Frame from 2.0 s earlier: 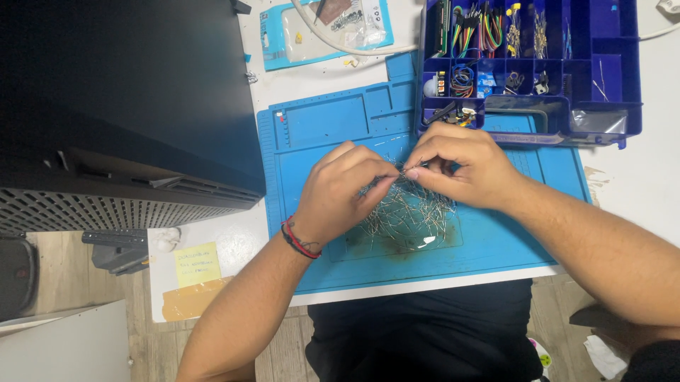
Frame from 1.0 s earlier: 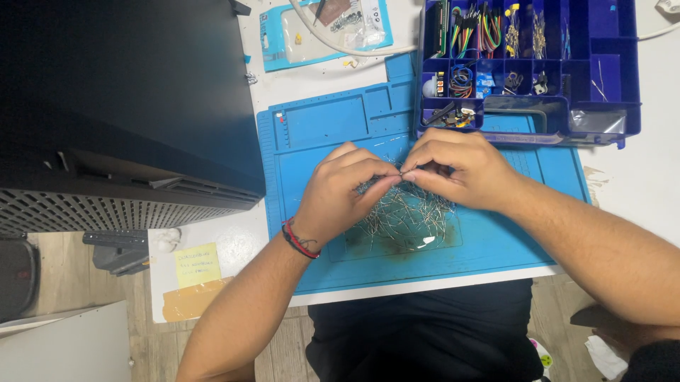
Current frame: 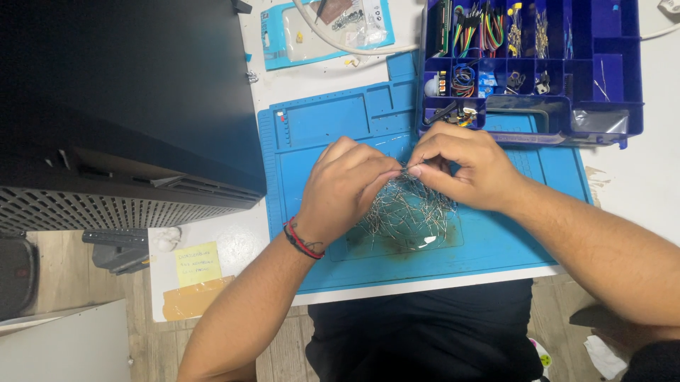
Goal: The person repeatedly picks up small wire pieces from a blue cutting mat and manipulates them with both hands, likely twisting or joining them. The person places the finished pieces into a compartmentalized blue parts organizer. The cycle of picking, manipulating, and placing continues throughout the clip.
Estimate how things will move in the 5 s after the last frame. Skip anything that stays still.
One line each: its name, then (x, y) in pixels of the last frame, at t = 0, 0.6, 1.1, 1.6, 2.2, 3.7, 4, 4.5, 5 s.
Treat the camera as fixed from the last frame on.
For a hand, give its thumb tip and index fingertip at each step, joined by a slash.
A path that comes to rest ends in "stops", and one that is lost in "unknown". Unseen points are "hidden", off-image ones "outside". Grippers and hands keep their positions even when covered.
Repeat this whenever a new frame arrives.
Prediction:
left hand: (394, 172)/(400, 167) (383, 159)/(385, 156) (387, 162)/(387, 159) (396, 170)/(396, 165) stops
right hand: (411, 166)/(411, 168) (418, 149)/(417, 151) (410, 161)/(412, 158) (411, 161)/(411, 162) (411, 171)/(412, 172) (410, 165)/(412, 161) (411, 164)/(415, 167) (411, 167)/(411, 167) (410, 165)/(407, 168)

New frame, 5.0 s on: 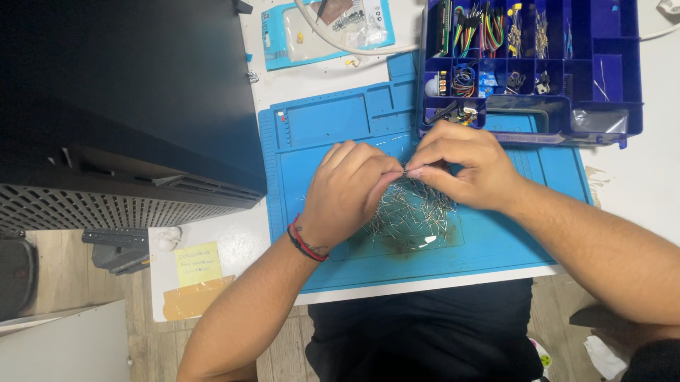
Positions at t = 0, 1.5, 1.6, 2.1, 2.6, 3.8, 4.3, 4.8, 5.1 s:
blue resistor with wire leads: (405, 172) (402, 161) (401, 162) (499, 63) hidden hidden hidden hidden hidden
left hand: (399, 172)/(399, 167) (391, 163)/(391, 160) (390, 163)/(390, 160) (387, 162)/(373, 134) (385, 161)/(379, 140) (390, 177)/(392, 174) (395, 173)/(397, 172) (402, 181)/(402, 174) (401, 182)/(404, 172)
right hand: (410, 165)/(406, 169) (411, 157)/(409, 159) (411, 158)/(409, 159) (524, 59)/(528, 74) (547, 28)/(585, 49) (423, 172)/(430, 166) (412, 170)/(411, 170) stops

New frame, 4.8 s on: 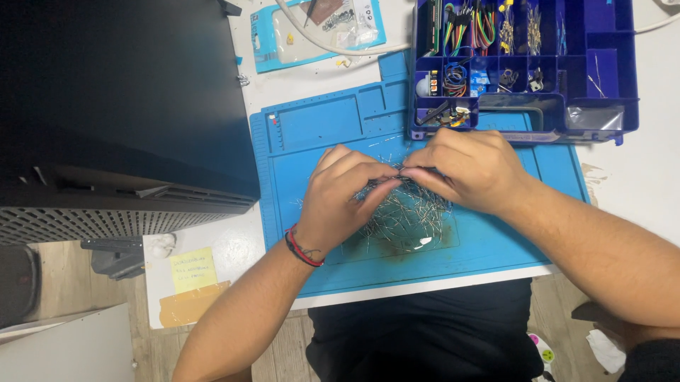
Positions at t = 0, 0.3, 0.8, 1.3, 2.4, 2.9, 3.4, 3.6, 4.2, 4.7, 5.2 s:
blue resistor with wire leads: (399, 172) (401, 172) (400, 177) (400, 177) (401, 185) (405, 184) (407, 185) (406, 182) (402, 178) (411, 112) (549, 9)
left hand: (398, 180)/(397, 173) (397, 181)/(399, 171) (393, 178)/(395, 176) (394, 180)/(393, 180) (397, 185)/(398, 188) (401, 188)/(408, 183) (400, 190)/(407, 187) (395, 185)/(402, 183) (393, 182)/(398, 176) (383, 168)/(374, 124) (388, 196)/(397, 187)
right hand: (409, 163)/(408, 162) (407, 164)/(407, 166) (407, 169)/(409, 174) (406, 170)/(410, 170) (407, 177)/(407, 179) (408, 181)/(407, 180) (408, 181)/(411, 184) (409, 179)/(412, 178) (409, 173)/(412, 175) (435, 123)/(443, 125) (557, 28)/(569, 36)

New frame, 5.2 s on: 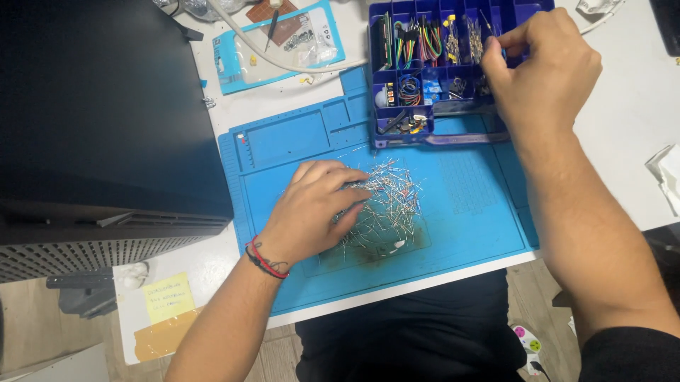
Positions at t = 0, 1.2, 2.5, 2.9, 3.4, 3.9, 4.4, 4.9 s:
left hand: (360, 207)/(367, 198) (351, 201)/(352, 198) (357, 201)/(355, 185) (359, 194)/(360, 187) (358, 188)/(361, 178) (359, 190)/(363, 185) (358, 188)/(360, 181) (356, 186)/(358, 181)
right hand: (497, 42)/(508, 49) (427, 114)/(433, 115) (373, 190)/(385, 186) (371, 184)/(378, 186) (367, 180)/(372, 181) (366, 177)/(368, 182) (366, 176)/(370, 178) (367, 175)/(370, 176)

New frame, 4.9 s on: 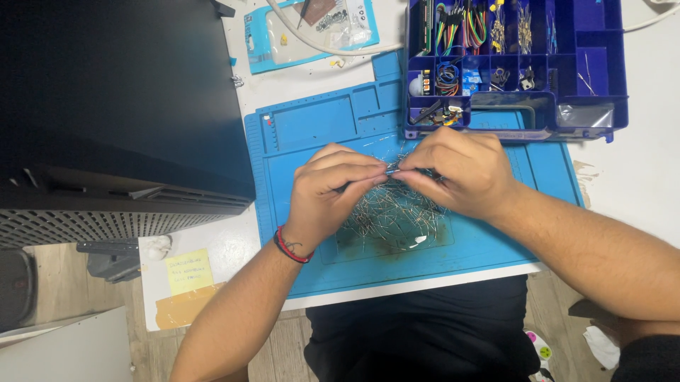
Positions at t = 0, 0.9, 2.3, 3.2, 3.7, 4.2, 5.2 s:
blue resistor with wire leads: (391, 171) (547, 15) hidden hidden hidden hidden hidden
left hand: (385, 175)/(387, 170) (351, 149)/(349, 148) (366, 183)/(374, 178) (391, 204)/(394, 182) (384, 203)/(380, 189) (375, 197)/(379, 184) (379, 184)/(371, 183)
right hand: (397, 165)/(400, 166) (557, 33)/(575, 40) (441, 223)/(423, 171) (404, 183)/(406, 173) (422, 198)/(418, 178) (408, 189)/(402, 177) (401, 182)/(401, 177)

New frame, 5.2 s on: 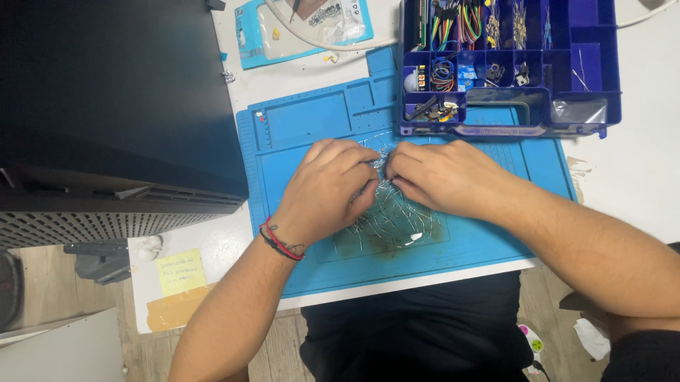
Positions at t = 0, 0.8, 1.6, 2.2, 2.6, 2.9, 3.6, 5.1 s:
small blue capacitor: hidden (392, 172) (407, 159) hidden hidden hidden (498, 72) hidden
left hand: (376, 181)/(368, 180) (384, 174)/(376, 173) (379, 187)/(383, 173) (379, 185)/(377, 182) (377, 183)/(376, 180) (378, 186)/(377, 180) stops
right hand: (398, 179)/(398, 174) (391, 177)/(392, 169) (408, 157)/(422, 160) (437, 178)/(434, 176) (430, 191)/(436, 188) (434, 196)/(439, 191) (510, 82)/(511, 70) outside/(632, 21)

